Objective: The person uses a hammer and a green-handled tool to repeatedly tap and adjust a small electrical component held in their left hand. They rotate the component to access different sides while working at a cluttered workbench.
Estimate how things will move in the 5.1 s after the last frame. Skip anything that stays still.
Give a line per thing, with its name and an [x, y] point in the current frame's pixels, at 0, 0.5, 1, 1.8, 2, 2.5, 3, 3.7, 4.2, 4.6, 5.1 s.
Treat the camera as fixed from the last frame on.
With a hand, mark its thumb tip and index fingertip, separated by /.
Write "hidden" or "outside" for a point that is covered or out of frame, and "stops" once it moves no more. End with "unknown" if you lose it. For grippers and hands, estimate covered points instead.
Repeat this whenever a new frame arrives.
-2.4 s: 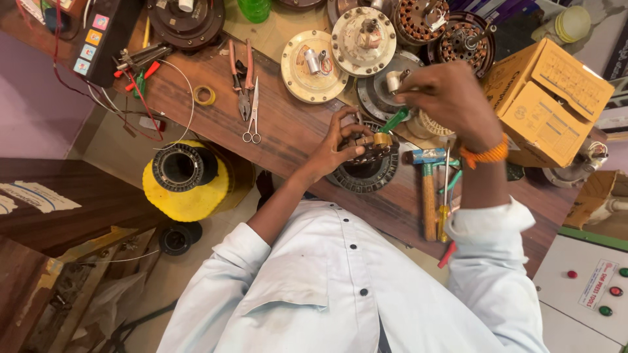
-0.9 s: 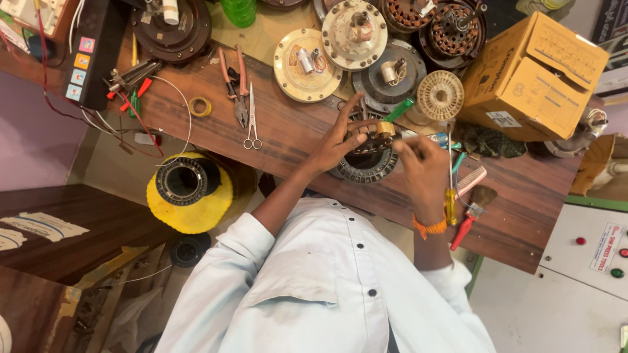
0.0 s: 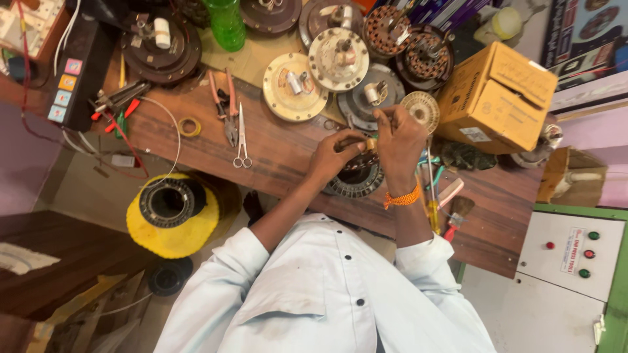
left hand: [360, 146]/[362, 140] [366, 149]/[368, 144] [362, 140]/[365, 142] [364, 172]/[358, 139] [358, 168]/[358, 143] [361, 164]/[353, 150] [357, 159]/[346, 143] [358, 158]/[340, 121] [355, 158]/[337, 118] [357, 156]/[339, 116] [359, 156]/[351, 143]
right hand: [377, 111]/[382, 115] [391, 116]/[396, 123] [396, 146]/[399, 151] [378, 191]/[380, 193] [367, 202]/[370, 207] [399, 177]/[399, 178] [363, 112]/[361, 111] [393, 113]/[394, 112] [394, 168]/[396, 164] [383, 186]/[382, 185] [404, 167]/[403, 163]

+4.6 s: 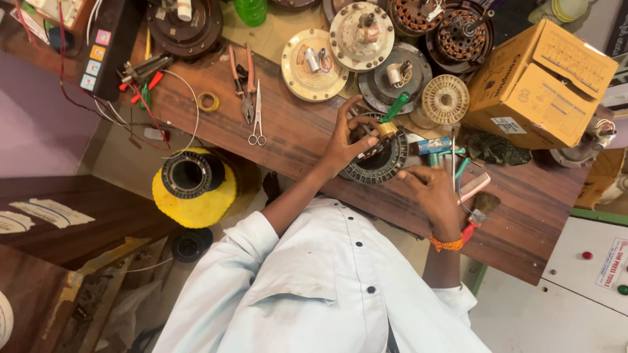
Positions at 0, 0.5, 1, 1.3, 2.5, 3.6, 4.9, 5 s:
left hand: [374, 140]/[359, 97] [377, 142]/[371, 127] [377, 147]/[373, 128] [370, 141]/[358, 105] [381, 152]/[374, 134] [377, 147]/[361, 108] [376, 147]/[368, 130] [377, 147]/[366, 124]
right hand: [400, 175]/[400, 173] [426, 156]/[425, 152] [385, 94]/[390, 88] [364, 92]/[365, 88] [415, 183]/[412, 184] [404, 104]/[402, 102] [375, 114]/[376, 109] [369, 108]/[370, 106]

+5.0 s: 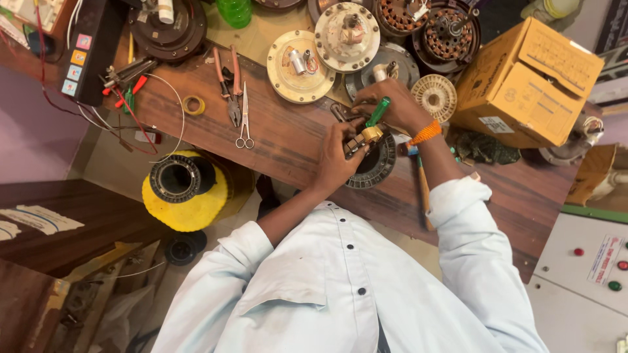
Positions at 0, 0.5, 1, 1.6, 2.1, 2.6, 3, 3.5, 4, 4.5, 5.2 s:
left hand: [366, 149]/[354, 125] [368, 149]/[347, 110] [368, 152]/[364, 117] [368, 150]/[363, 126] [359, 149]/[353, 129] [362, 142]/[352, 120] [354, 152]/[352, 133] [355, 152]/[344, 118] [361, 150]/[348, 113] [365, 152]/[354, 110] [367, 150]/[360, 135]
right hand: [357, 109]/[358, 107] [370, 93]/[368, 92] [358, 93]/[360, 97] [398, 150]/[399, 148] [394, 166]/[392, 165] [377, 187]/[377, 185] [402, 139]/[402, 134] [358, 103]/[356, 100] [394, 106]/[389, 107] [412, 156]/[410, 155] [427, 147]/[425, 143]

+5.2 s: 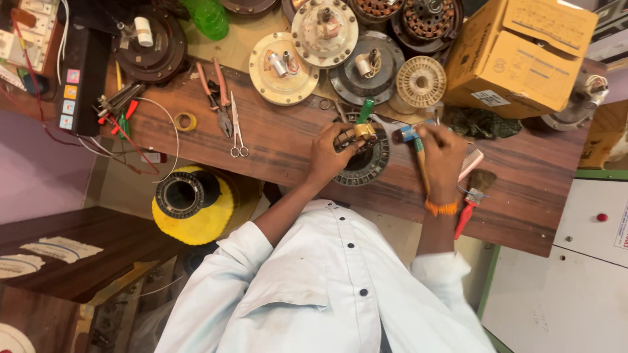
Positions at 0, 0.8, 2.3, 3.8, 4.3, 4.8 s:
small motor stator with tape and green insert: [356, 135] [361, 133] [351, 126] [359, 124] stops
left hand: [360, 142]/[351, 128] [358, 140]/[341, 101] [357, 133]/[349, 120] [352, 130]/[336, 92] [361, 134]/[352, 120] [359, 132]/[348, 112]
right hand: [421, 131]/[419, 127] [363, 80]/[364, 80] [375, 89]/[375, 86] [403, 163]/[405, 162] [414, 140]/[418, 140] [347, 93]/[347, 88]

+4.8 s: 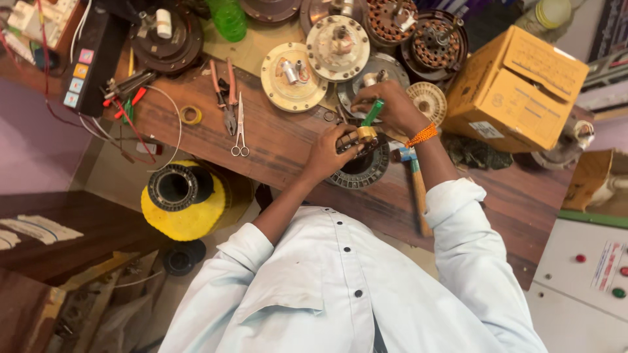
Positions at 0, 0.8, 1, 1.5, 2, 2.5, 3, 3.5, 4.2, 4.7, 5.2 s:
left hand: [360, 147]/[352, 128] [366, 152]/[348, 108] [366, 152]/[361, 123] [364, 150]/[358, 133] [361, 146]/[355, 130] [365, 151]/[348, 112] [365, 148]/[348, 109] [363, 146]/[356, 114] [371, 143]/[361, 121] [360, 147]/[356, 128] [354, 146]/[344, 113]
right hand: [353, 109]/[353, 105] [387, 123]/[389, 125] [401, 166]/[398, 164] [411, 174]/[410, 174] [362, 101]/[362, 99] [351, 81]/[352, 80] [381, 121]/[386, 123] [386, 165]/[386, 165] [384, 194]/[383, 195] [398, 100]/[398, 101] [347, 104]/[348, 100]

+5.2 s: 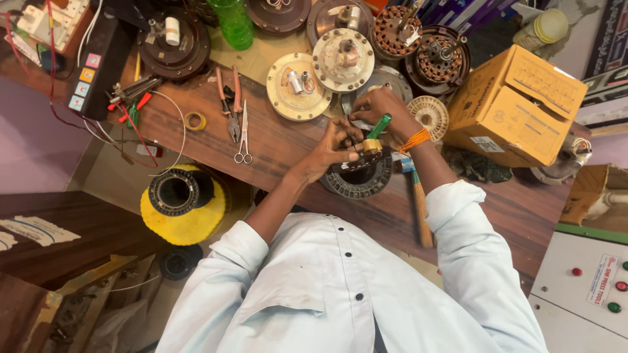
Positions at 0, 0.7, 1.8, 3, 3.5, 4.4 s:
left hand: [356, 156]/[347, 123] [363, 155]/[353, 118] [363, 158]/[355, 144] [362, 153]/[351, 119] [363, 155]/[346, 113] [371, 155]/[351, 112]
right hand: [351, 114]/[352, 110] [393, 166]/[392, 168] [416, 143]/[417, 141] [396, 125]/[396, 126] [390, 166]/[390, 165] [396, 162]/[396, 166]

